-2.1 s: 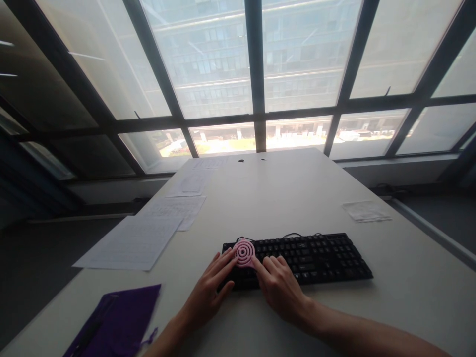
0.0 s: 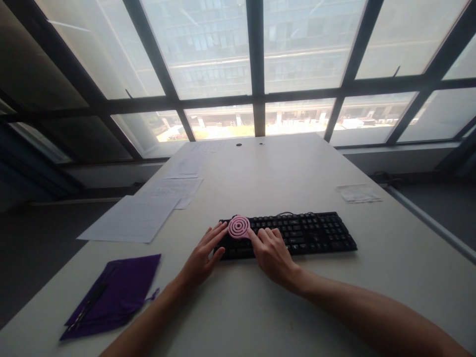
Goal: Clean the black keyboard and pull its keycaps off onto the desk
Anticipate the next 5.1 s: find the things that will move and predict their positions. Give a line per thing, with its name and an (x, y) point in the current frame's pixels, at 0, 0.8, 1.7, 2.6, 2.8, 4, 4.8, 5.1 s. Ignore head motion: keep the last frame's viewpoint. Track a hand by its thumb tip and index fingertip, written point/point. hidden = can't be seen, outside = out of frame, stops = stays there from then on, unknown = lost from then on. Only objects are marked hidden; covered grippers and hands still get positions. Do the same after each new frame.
left hand: (224, 249)/(229, 228) (222, 250)/(228, 230) (221, 252)/(228, 233) (232, 255)/(240, 235) (235, 252)/(243, 233) unknown

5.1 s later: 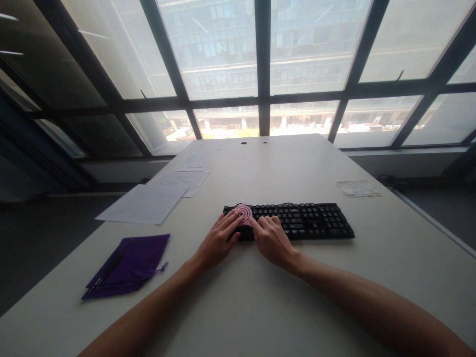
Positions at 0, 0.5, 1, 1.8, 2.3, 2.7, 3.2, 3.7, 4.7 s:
right hand: (256, 230)/(248, 219) (254, 232)/(249, 222) (260, 229)/(252, 217) (259, 232)/(249, 219) (258, 233)/(248, 221) (260, 232)/(250, 221) (259, 237)/(246, 224) (264, 231)/(253, 219) (263, 224)/(256, 214)

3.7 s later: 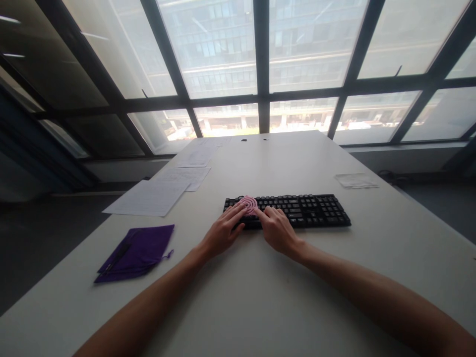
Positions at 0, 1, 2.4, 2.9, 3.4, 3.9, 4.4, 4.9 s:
pink spiral brush: (249, 205) (252, 202) (252, 206) (253, 209) (252, 207) (253, 209) (252, 210) (252, 215)
left hand: (243, 224)/(251, 207) (253, 218)/(254, 201) (252, 220)/(256, 203) (251, 220)/(255, 204) (251, 220)/(255, 204) (250, 219)/(258, 209) (251, 219)/(254, 204) (252, 222)/(257, 210)

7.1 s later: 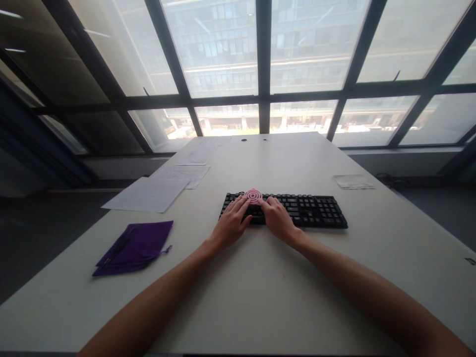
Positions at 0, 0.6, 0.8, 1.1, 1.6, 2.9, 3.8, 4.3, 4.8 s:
pink spiral brush: (254, 197) (254, 198) (255, 196) (260, 195) (254, 199) (262, 201) (265, 207) (262, 210) (266, 212)
left hand: (251, 216)/(253, 199) (249, 217)/(253, 201) (250, 218)/(252, 201) (250, 219)/(252, 206) (253, 223)/(252, 214) (260, 212)/(264, 199) (261, 214)/(266, 205) (265, 218)/(262, 208) (268, 220)/(265, 211)
right hand: (266, 209)/(257, 201) (267, 208)/(257, 201) (269, 207)/(259, 199) (271, 205)/(264, 197) (265, 209)/(259, 202) (277, 211)/(271, 207) (278, 219)/(271, 213) (278, 221)/(272, 213) (281, 228)/(272, 220)

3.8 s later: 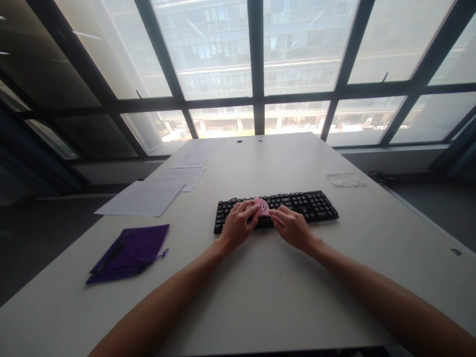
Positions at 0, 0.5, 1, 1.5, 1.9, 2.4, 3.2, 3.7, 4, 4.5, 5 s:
pink spiral brush: (262, 207) (259, 210) (262, 212) (259, 204) (259, 200) (264, 197) (267, 197) (266, 201) (267, 203) (267, 205) (267, 208)
right hand: (275, 218)/(268, 213) (274, 221)/(268, 213) (278, 228)/(268, 220) (273, 227)/(268, 219) (273, 219)/(269, 210) (286, 204)/(282, 199) (281, 208)/(280, 208) (277, 217)/(272, 209) (277, 218)/(270, 210) (273, 223)/(266, 212) (271, 229)/(266, 220)

